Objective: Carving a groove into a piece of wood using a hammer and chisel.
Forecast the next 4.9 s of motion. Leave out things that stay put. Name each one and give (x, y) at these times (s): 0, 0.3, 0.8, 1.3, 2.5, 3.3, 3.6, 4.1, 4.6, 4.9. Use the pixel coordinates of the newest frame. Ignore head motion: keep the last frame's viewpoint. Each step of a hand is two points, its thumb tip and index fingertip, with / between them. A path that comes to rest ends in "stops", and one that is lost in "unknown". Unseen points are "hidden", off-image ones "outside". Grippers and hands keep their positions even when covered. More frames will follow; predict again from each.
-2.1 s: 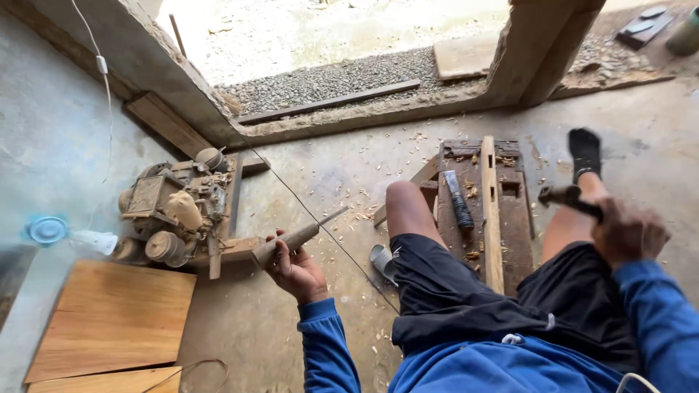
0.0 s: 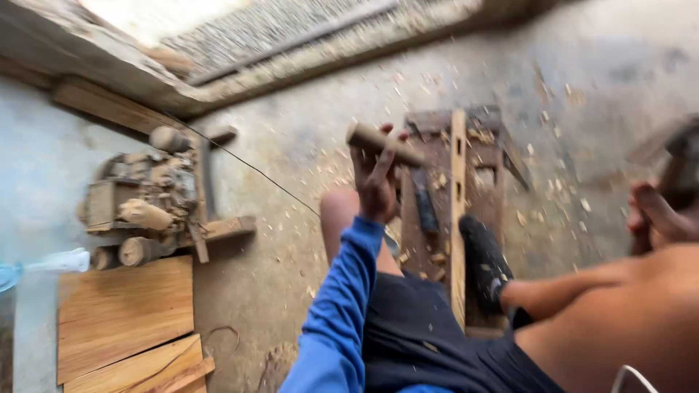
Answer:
claw hammer: (677, 180) (633, 176) (557, 177) (566, 149) (530, 188) (565, 173) (539, 170) (578, 91) (617, 93) (532, 128)
narrow chisel with wooden handle: (395, 150) (446, 153) (467, 187) (466, 196) (476, 165) (464, 155) (470, 155) (477, 159) (481, 156) (482, 157)
left hand: (389, 149)/(368, 126) (466, 151)/(451, 139) (491, 194)/(481, 182) (490, 200)/(481, 186) (498, 171)/(485, 156) (489, 149)/(476, 141) (493, 152)/(479, 140) (496, 155)/(483, 145) (497, 151)/(486, 143) (499, 154)/(489, 149)
right hand: (638, 179)/(645, 190) (600, 194)/(610, 196) (539, 206)/(558, 203) (544, 189)/(571, 151) (524, 202)/(541, 216) (561, 179)/(561, 199) (532, 178)/(535, 194) (574, 58)/(568, 92) (580, 123)/(585, 119) (541, 137)/(560, 140)

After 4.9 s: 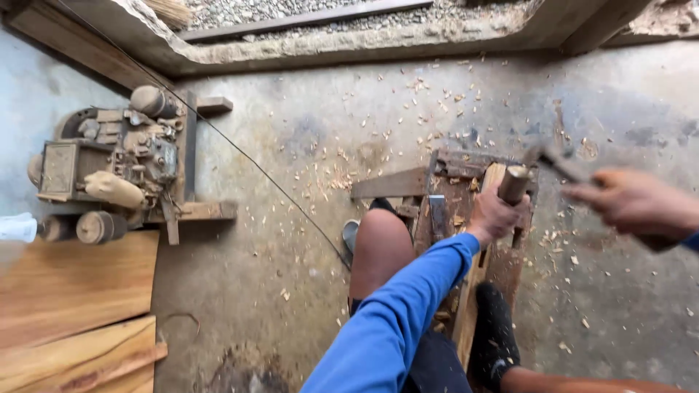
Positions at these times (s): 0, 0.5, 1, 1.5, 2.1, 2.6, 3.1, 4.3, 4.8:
claw hammer: (570, 172) (563, 182) (551, 182) (563, 186) (575, 148) hidden hidden outside outside
narrow chisel with wooden handle: (508, 192) (509, 191) (507, 190) (508, 190) (504, 201) (515, 190) (519, 192) (506, 238) (489, 226)
left hand: (529, 195)/(517, 184) (528, 195)/(517, 180) (528, 199)/(519, 187) (528, 202)/(519, 194) (528, 213)/(519, 205) (529, 200)/(519, 193) (535, 206)/(524, 191) (521, 236)/(521, 218) (524, 246)/(513, 228)
right hand: (579, 187)/(597, 194) (576, 201)/(588, 194) (567, 187)/(582, 188) (569, 192)/(579, 184) (552, 176)/(571, 180) (617, 136)/(613, 150) unknown

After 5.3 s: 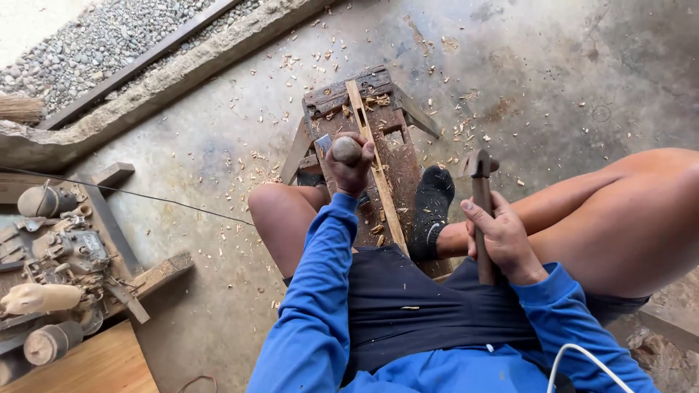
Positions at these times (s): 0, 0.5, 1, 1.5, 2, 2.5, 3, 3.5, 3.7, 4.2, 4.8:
claw hammer: (482, 202) (465, 200) (448, 211) (449, 137) (410, 154) (422, 165) (395, 226) (387, 225) (384, 224) (377, 223) (404, 218)
narrow chisel with wooden handle: (348, 154) (353, 152) (374, 137) (375, 141) (374, 156) (369, 148) (375, 134) (390, 192) (395, 200) (414, 157) (389, 175)
left hand: (371, 143)/(363, 141) (375, 143)/(366, 141) (398, 132)/(387, 125) (399, 136)/(388, 129) (403, 156)/(389, 142) (393, 147)/(385, 134) (379, 82)/(377, 95) (420, 223)/(410, 227) (414, 222)/(410, 205) (428, 211)/(439, 209) (421, 195)/(414, 184)
right hand: (468, 203)/(470, 203) (450, 207)/(455, 208) (434, 219)/(443, 222) (426, 171)/(440, 156) (409, 180)/(422, 168) (413, 186)/(432, 183) (400, 242)/(411, 232) (408, 253)/(412, 247) (408, 244)/(409, 240) (401, 252)/(399, 243) (404, 257)/(412, 248)

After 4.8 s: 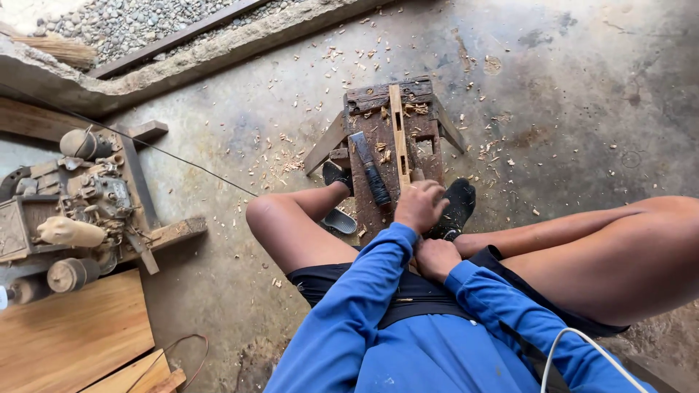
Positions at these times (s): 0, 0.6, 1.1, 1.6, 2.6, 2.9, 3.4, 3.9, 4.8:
claw hammer: (422, 221) (462, 220) (473, 202) (468, 201) (454, 127) (430, 144) (425, 174) (479, 137) (435, 147)
wide chisel with black handle: (370, 170) (362, 163) (400, 120) (420, 118) (416, 135) (409, 138) (405, 142) stops
left hand: (444, 200)/(438, 189) (368, 179)/(347, 167) (420, 122)/(405, 114) (442, 122)/(424, 113) (436, 142)/(425, 122) (428, 139)/(419, 121) (423, 142)/(413, 131) stops
right hand: (415, 260)/(424, 252) (450, 233)/(456, 231) (458, 205)/(461, 206) (454, 206)/(457, 207) (444, 153)/(454, 142) (426, 170)/(443, 159) (426, 195)/(444, 188) (464, 165)/(470, 167) (427, 166)/(447, 162)

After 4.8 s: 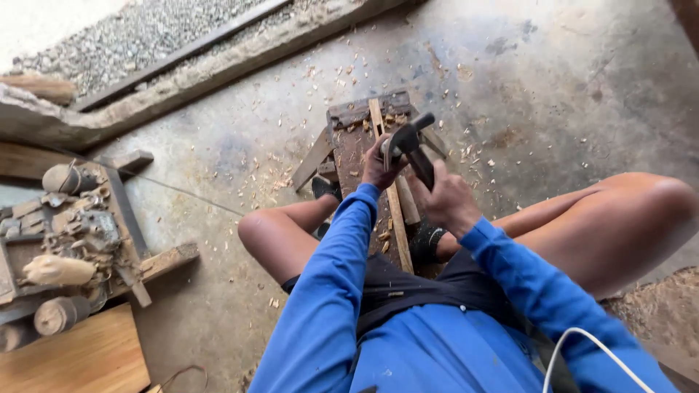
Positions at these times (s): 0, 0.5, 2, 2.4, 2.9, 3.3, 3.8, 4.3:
claw hammer: (417, 158) (436, 187) (447, 131) (403, 129) (405, 151) (413, 167) (468, 191) (449, 201)
wide chisel with black handle: (387, 153) (407, 139) (387, 131) (386, 135) (388, 154) (381, 143) (371, 125) (372, 153)
left hand: (409, 155)/(397, 140) (429, 138)/(420, 133) (409, 130)/(400, 127) (407, 139)/(401, 131) (403, 155)/(394, 139) (412, 161)/(408, 146) (385, 122)/(369, 106) (398, 147)/(381, 139)
right hand: (411, 176)/(430, 172) (424, 197)/(427, 205) (431, 158)/(432, 154) (403, 149)/(419, 142) (405, 176)/(425, 163) (411, 189)/(435, 184) (457, 201)/(460, 215) (445, 213)/(447, 225)

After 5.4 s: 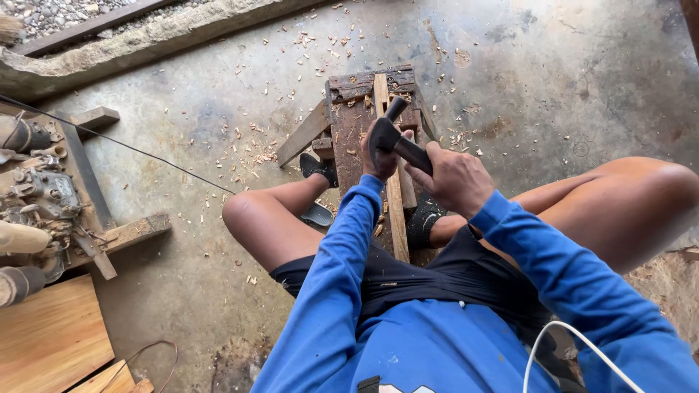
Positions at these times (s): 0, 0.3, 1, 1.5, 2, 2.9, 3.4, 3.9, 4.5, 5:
claw hammer: (404, 147) (423, 128) (438, 157) (443, 162) (448, 160) (424, 176) (462, 161) (470, 166) (477, 176) (480, 184)
narrow chisel with wooden handle: (406, 188) (406, 188) (406, 188) (406, 188) (406, 188) (406, 188) (406, 188) (406, 188) (420, 155) (361, 79)
wide chisel with black handle: hidden hidden (398, 138) (413, 135) (407, 144) (397, 152) (386, 129) (383, 135) stops
left hand: (407, 136)/(394, 128) (399, 140)/(387, 130) (408, 141)/(402, 128) (415, 139)/(405, 127) (405, 142)/(394, 132) (399, 138)/(392, 130) (368, 145)/(374, 126) (386, 183)/(404, 168) (414, 176)/(424, 168) (369, 91)/(362, 90)
right hand: (409, 169)/(432, 161) (419, 167)/(438, 153) (423, 176)/(442, 161) (421, 169)/(443, 159) (439, 180)/(450, 176) (420, 188)/(436, 179) (449, 175)/(450, 189) (458, 173)/(457, 189) (464, 182)/(464, 196) (467, 189)/(469, 203)

